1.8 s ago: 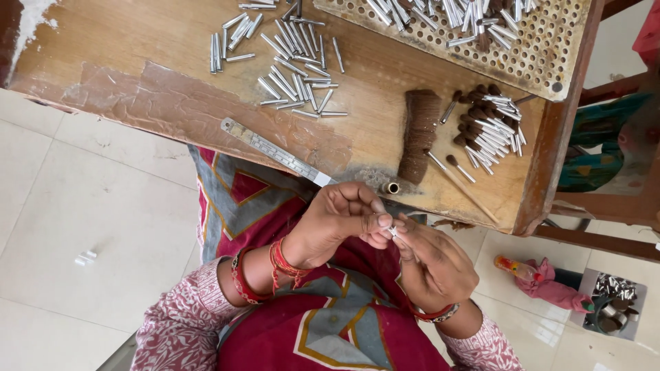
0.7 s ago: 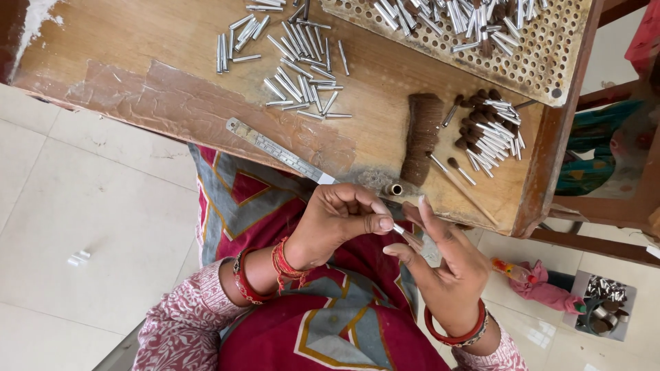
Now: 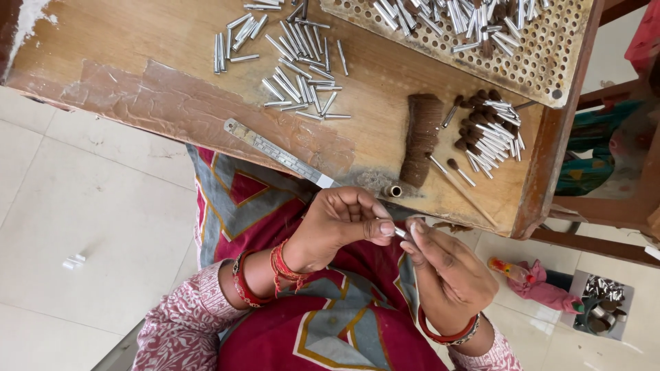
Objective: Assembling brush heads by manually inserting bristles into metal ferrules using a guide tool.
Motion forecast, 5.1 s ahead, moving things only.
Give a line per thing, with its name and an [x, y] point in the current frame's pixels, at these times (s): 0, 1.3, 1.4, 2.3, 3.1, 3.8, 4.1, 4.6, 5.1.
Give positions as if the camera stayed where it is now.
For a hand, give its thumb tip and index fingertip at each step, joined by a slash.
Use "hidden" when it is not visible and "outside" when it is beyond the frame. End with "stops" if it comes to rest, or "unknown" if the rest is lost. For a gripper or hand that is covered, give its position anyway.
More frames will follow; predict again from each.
wooden guide stick with metal tip: [462, 191] [467, 194] [474, 216] [444, 225] [467, 186] stops
silver metal ferrule: [398, 232] [367, 176] [368, 174] [378, 172] [400, 216] [389, 225] [371, 212] [356, 202] [355, 201]
tuft of brown bristles: [410, 239] hidden hidden hidden hidden [382, 223] [365, 208] [344, 193] [343, 193]
left hand: [383, 226]/[382, 217] [363, 180]/[363, 169] [362, 178]/[362, 167] [376, 187]/[376, 175] [396, 229]/[391, 217] [375, 246]/[375, 227] [324, 214]/[331, 198] [301, 196]/[318, 172] [312, 195]/[320, 174]
right hand: [410, 244]/[413, 226] [451, 200]/[467, 184] [459, 207]/[473, 197] [431, 224]/[433, 209] [402, 220]/[408, 213] [389, 232]/[393, 228] [375, 223]/[375, 208] [361, 209]/[358, 195] [360, 213]/[356, 197]

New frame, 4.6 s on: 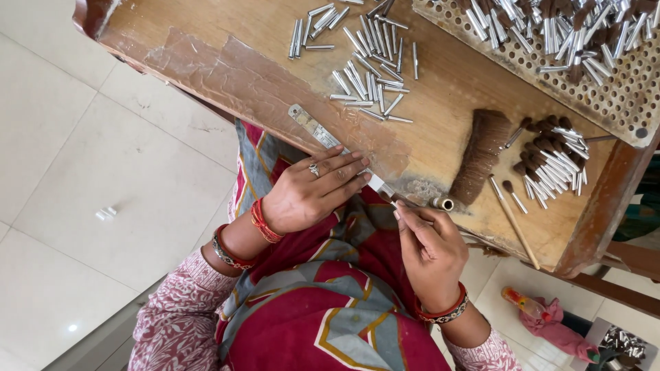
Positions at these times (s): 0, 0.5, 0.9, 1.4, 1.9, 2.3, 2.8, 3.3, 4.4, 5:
small brass shaping cup: [444, 204] [444, 204] [444, 204] [444, 204] [444, 204] [444, 204] [444, 204] [444, 204] [444, 204] [458, 196]
silver metal ferrule: [398, 208] [397, 207] [529, 187] hidden hidden hidden hidden hidden hidden hidden
tuft of brown bristles: [387, 197] [387, 197] [520, 173] hidden hidden hidden hidden hidden hidden hidden
tuft of brown bristles: hidden hidden hidden [471, 199] [469, 200] [465, 206] [462, 206] [444, 215] hidden [461, 201]
left hand: [345, 193]/[368, 172] [357, 194]/[370, 175] [441, 183]/[445, 169] [464, 189]/[470, 182] [459, 187]/[469, 176] [463, 188]/[474, 174] [468, 176]/[460, 161] [436, 229]/[431, 208] [428, 239]/[432, 237] [442, 200]/[455, 186]
right hand: [400, 216]/[401, 201] [400, 220]/[400, 203] [522, 201]/[531, 192] [487, 223]/[473, 200] [467, 211]/[471, 203] [471, 218]/[471, 210] [467, 224]/[465, 207] [449, 228]/[454, 217] [440, 233]/[436, 221] [470, 207]/[469, 202]

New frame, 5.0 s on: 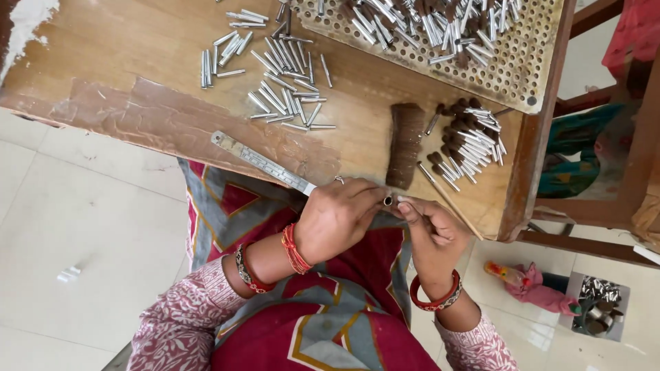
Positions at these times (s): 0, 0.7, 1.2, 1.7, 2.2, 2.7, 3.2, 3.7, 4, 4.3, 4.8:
small brass shaping cup: [388, 201] [384, 206] [384, 214] [397, 189] [389, 191] [393, 190] [392, 187] [390, 186] [384, 194] [377, 203] [376, 206]
tuft of brown bristles: [397, 204] [387, 206] [387, 214] hidden hidden hidden hidden hidden hidden hidden hidden
left hand: [375, 207]/[383, 192] [372, 214]/[387, 172] [368, 221]/[387, 171] [321, 143]/[315, 140] [356, 203]/[355, 185] [376, 225]/[365, 201] [376, 219]/[362, 201] [371, 213]/[363, 199] [366, 212]/[368, 198] [366, 215]/[368, 203] [374, 230]/[365, 208]
right hand: [406, 208]/[405, 203] [386, 225]/[399, 200] [382, 224]/[393, 199] [393, 192]/[402, 186] [380, 202]/[388, 190] [391, 201]/[391, 186] [388, 199]/[391, 183] [385, 204]/[391, 185] [386, 202]/[390, 183] [387, 203]/[389, 190] [414, 213]/[416, 207]

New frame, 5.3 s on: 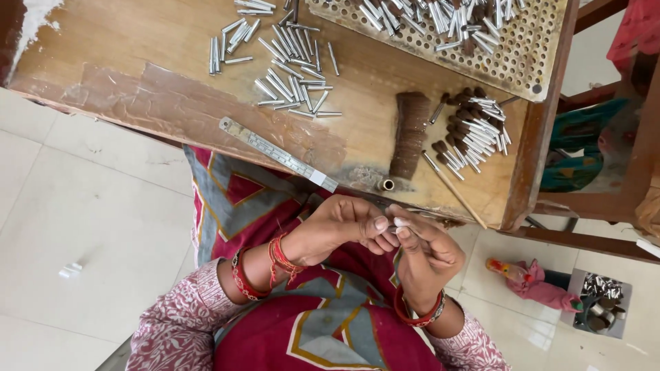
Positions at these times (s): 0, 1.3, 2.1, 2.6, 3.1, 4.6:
silver metal ferrule: [329, 113] [329, 113] [363, 176] [386, 217] [392, 226] [389, 222]
tuft of brown bristles: [393, 228] [379, 234] [389, 227] [396, 223] [398, 230] [404, 236]
left hand: [378, 221]/[389, 230] [374, 235]/[375, 238] [347, 171]/[375, 136] [374, 207]/[379, 202] [380, 215]/[380, 212] [377, 216]/[375, 210]
right hand: [402, 230]/[403, 220] [390, 242]/[387, 229] [422, 229]/[415, 215] [404, 225]/[408, 218] [404, 231]/[407, 224] [390, 238]/[414, 199]

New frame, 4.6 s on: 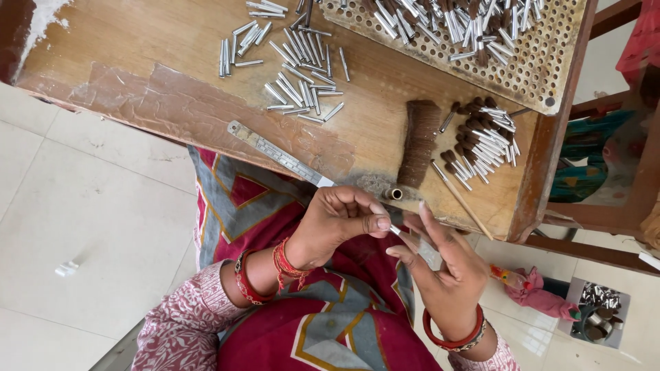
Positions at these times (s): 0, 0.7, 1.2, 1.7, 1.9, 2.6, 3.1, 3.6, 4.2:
wooden guide stick with metal tip: [462, 200] [462, 200] [462, 200] [462, 200] [462, 200] [434, 234] [426, 236] [447, 225] [464, 201]
silver metal ferrule: [393, 228] [396, 234] [396, 230] [398, 233] [394, 222] [377, 174] [387, 186] [400, 208] [404, 225]
left hand: [381, 222]/[379, 215] [382, 226]/[381, 219] [379, 226]/[378, 217] [382, 227]/[380, 219] [388, 230]/[393, 214] [371, 180]/[371, 172] [383, 198]/[383, 190] [394, 216]/[396, 202] [396, 236]/[397, 226]
right hand: [394, 245]/[420, 206] [408, 245]/[409, 229] [390, 253]/[412, 226] [398, 249]/[409, 224] [401, 235]/[409, 224] [427, 231]/[428, 216] [419, 234]/[417, 217] [450, 204]/[456, 196] [407, 225]/[413, 220]

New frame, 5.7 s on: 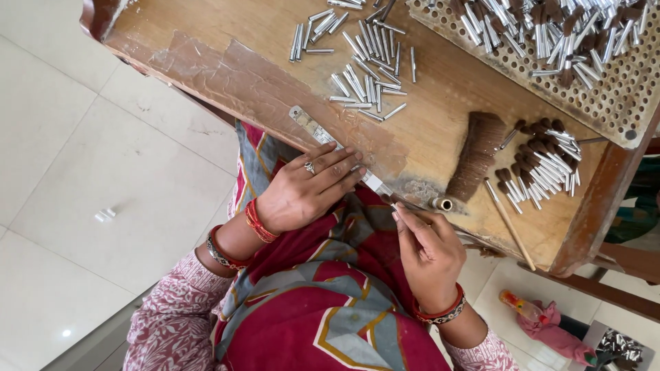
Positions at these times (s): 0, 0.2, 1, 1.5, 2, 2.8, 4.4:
silver metal ferrule: [397, 209] [394, 208] [399, 223] [410, 235] [408, 236] [414, 242] hidden
tuft of brown bristles: [386, 198] [383, 197] [396, 207] [415, 230] [415, 229] [421, 235] hidden
left hand: [341, 191]/[363, 167] [342, 192]/[363, 169] [394, 225]/[399, 213] [407, 251]/[409, 243] [407, 246]/[410, 236] [412, 253]/[414, 241] [421, 227]/[421, 211]
right hand: [399, 218]/[400, 204] [397, 217]/[398, 203] [406, 238]/[416, 231] [419, 233]/[416, 230] [434, 246]/[439, 234] [425, 243]/[430, 236] [436, 241]/[441, 234]

